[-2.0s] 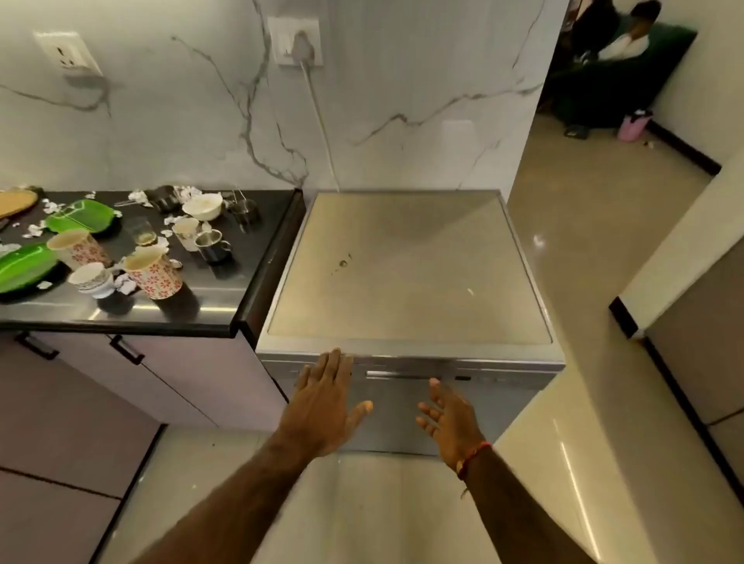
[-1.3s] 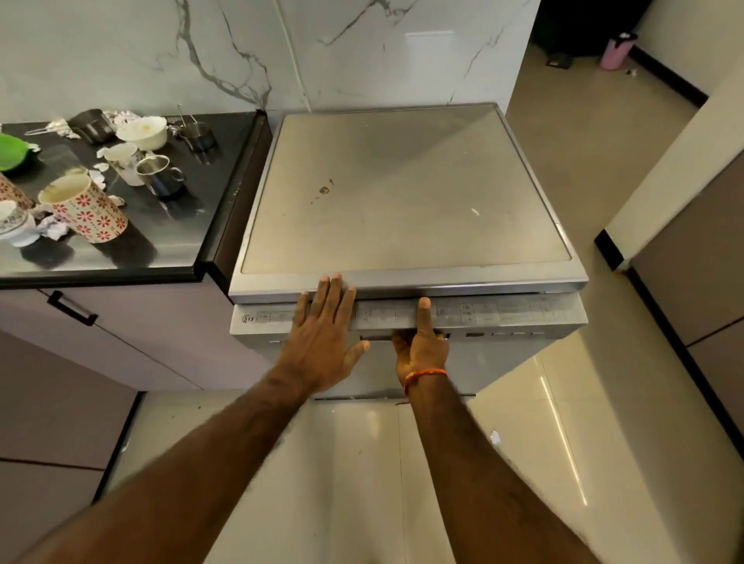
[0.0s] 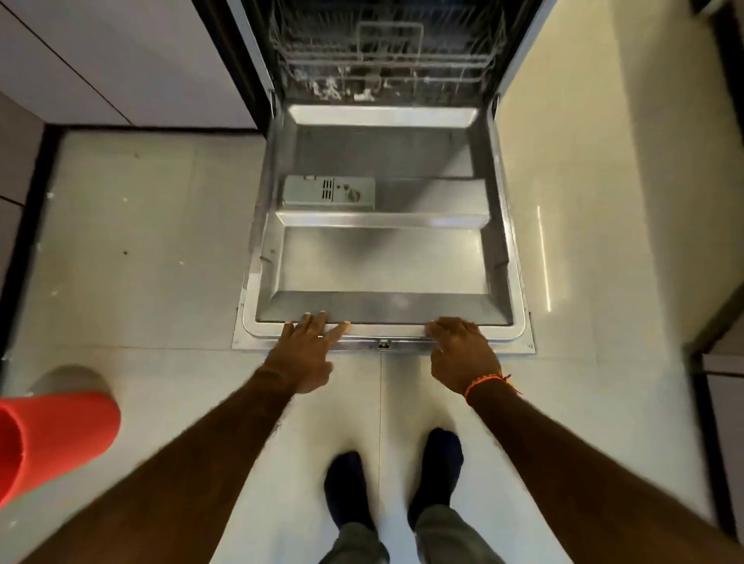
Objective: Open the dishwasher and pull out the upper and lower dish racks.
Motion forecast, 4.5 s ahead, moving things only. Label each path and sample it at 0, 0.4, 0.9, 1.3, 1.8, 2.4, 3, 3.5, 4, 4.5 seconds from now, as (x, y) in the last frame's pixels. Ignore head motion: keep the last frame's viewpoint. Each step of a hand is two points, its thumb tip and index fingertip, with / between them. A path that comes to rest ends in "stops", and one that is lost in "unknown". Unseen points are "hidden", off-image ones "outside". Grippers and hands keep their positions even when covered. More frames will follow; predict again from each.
lower wire dish rack: (387, 44) (387, 44) (387, 44) (387, 44) (387, 44) (388, 68) (388, 136) (387, 189) (385, 205) (385, 205)
left hand: (331, 362)/(344, 318) (341, 373)/(349, 331) (353, 310)/(335, 264) (353, 160)/(336, 111) (325, 90)/(334, 36) (318, 122)/(328, 105) (323, 250)/(325, 214) (337, 311)/(325, 275) (345, 258)/(334, 221) outside
right hand: (437, 358)/(430, 331) (431, 370)/(418, 335) (439, 311)/(438, 276) (471, 146)/(464, 110) (447, 79)/(437, 47) (456, 121)/(442, 115) (459, 231)/(442, 222) (459, 302)/(444, 283) (443, 261)/(436, 241) outside

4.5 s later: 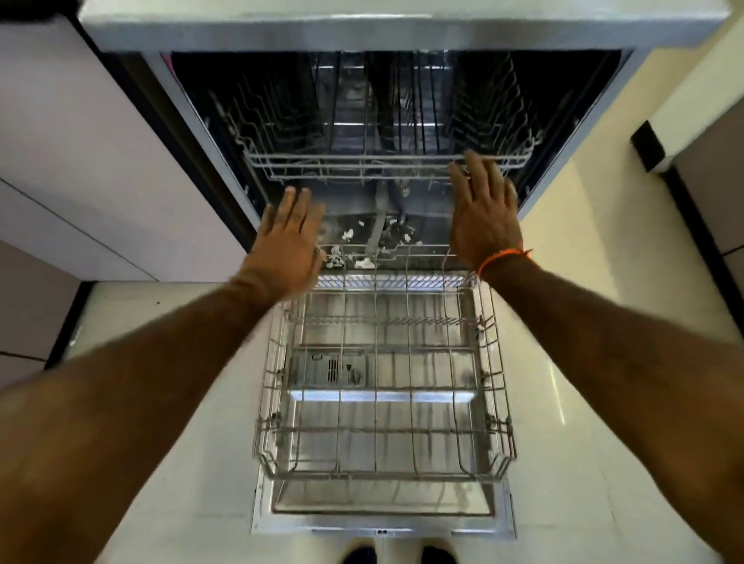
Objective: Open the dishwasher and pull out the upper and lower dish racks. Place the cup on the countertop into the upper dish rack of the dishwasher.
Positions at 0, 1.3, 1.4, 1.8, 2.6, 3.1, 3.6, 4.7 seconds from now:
upper wire dish rack: (384, 122) (396, 200) (392, 211) (393, 249) (390, 301) (376, 285) stops
left hand: (325, 248)/(318, 200) (283, 311)/(326, 288) (291, 329)/(325, 310) (287, 409)/(321, 384) (262, 510)/(308, 463) outside/(172, 479) unknown
right hand: (465, 217)/(460, 164) (516, 322)/(481, 300) (512, 343)/(482, 320) (529, 427)/(498, 405) (540, 535)/(498, 493) (406, 522)/(388, 457) outside outside

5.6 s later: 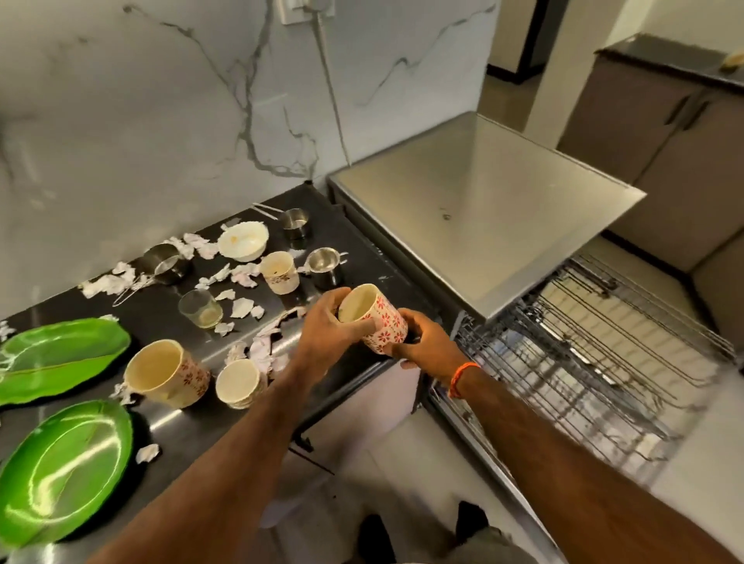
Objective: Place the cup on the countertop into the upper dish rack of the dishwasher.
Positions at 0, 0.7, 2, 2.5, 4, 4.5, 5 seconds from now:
red floral mug: (373, 317) (627, 396) (609, 449) hidden hidden hidden (603, 454)
red floral mug: (167, 374) hidden hidden hidden (167, 346) (359, 313) (596, 357)
left hand: (380, 323)/(354, 293) (609, 390)/(615, 368) (617, 422)/(619, 411) (545, 396)/(531, 373) (191, 353)/(126, 326) (332, 315)/(315, 300) (561, 353)/(558, 339)
right hand: (384, 348)/(397, 311) (613, 403)/(659, 387) (636, 457)/(640, 441) (580, 405)/(570, 381) (211, 364)/(193, 324) (375, 343)/(372, 298) (593, 375)/(608, 348)

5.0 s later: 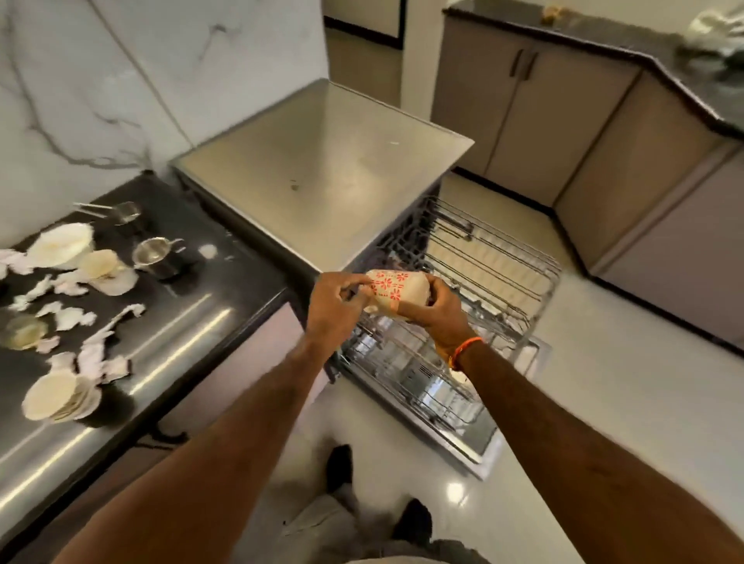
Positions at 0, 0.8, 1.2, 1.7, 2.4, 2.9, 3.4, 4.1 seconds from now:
red floral mug: (398, 291) (432, 341) (429, 342) (431, 331) hidden hidden hidden hidden
small white ribbed teacup: (60, 397) (60, 397) (60, 397) (60, 397) (60, 397) (65, 390) (89, 360) (353, 283)
left hand: (370, 293)/(368, 282) (415, 339)/(424, 327) (414, 342)/(425, 332) (425, 306)/(421, 287) (213, 330)/(198, 306) (69, 406)/(6, 380) (78, 370)/(34, 346) (332, 295)/(327, 277)
right hand: (392, 307)/(412, 281) (440, 350)/(443, 333) (435, 353)/(444, 336) (439, 314)/(445, 295) (270, 318)/(261, 298) (99, 377)/(81, 354) (104, 376)/(92, 338) (353, 307)/(367, 280)

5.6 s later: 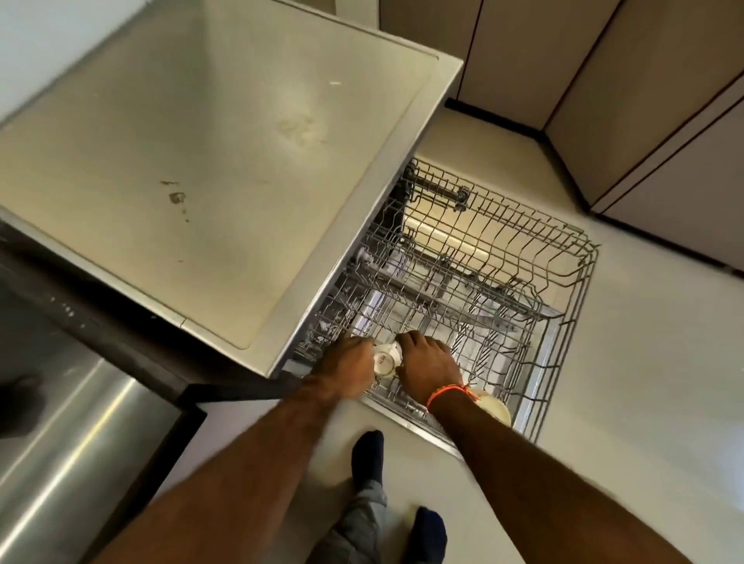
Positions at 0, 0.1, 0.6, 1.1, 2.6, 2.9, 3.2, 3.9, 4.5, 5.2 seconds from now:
white patterned teacup: outside outside outside outside outside (267, 381) (453, 362) (489, 362) (494, 359) hidden
left hand: (373, 363)/(373, 348) (383, 364)/(375, 338) (273, 459)/(263, 415) outside outside (210, 431)/(203, 413) (428, 366)/(434, 362) (482, 355)/(488, 350) (492, 351)/(484, 326) (334, 383)/(318, 324)
right hand: (399, 366)/(399, 337) (400, 364)/(403, 334) (335, 434)/(323, 376) outside outside (211, 481)/(271, 390) (431, 395)/(472, 361) (495, 364)/(501, 361) (505, 362)/(518, 350) (352, 364)/(346, 329)

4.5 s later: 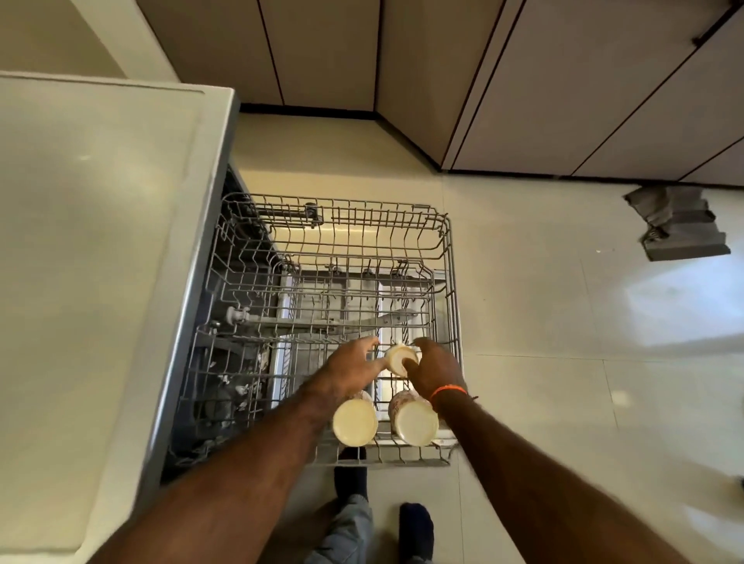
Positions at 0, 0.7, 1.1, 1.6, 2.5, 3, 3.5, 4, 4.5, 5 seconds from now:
small steel cup: outside outside outside outside outside (336, 433) (343, 359) (340, 359) (338, 364) hidden
left hand: (390, 362)/(377, 337) outside/(124, 507) outside outside outside (300, 449)/(295, 418) (333, 370)/(328, 341) (338, 369)/(327, 344) (316, 380)/(306, 346) outside/(129, 509)
right hand: (408, 363)/(416, 344) (199, 518)/(183, 471) outside outside outside (307, 476)/(338, 400) (351, 365)/(353, 343) (354, 363)/(349, 343) (349, 369)/(346, 342) (232, 502)/(208, 457)

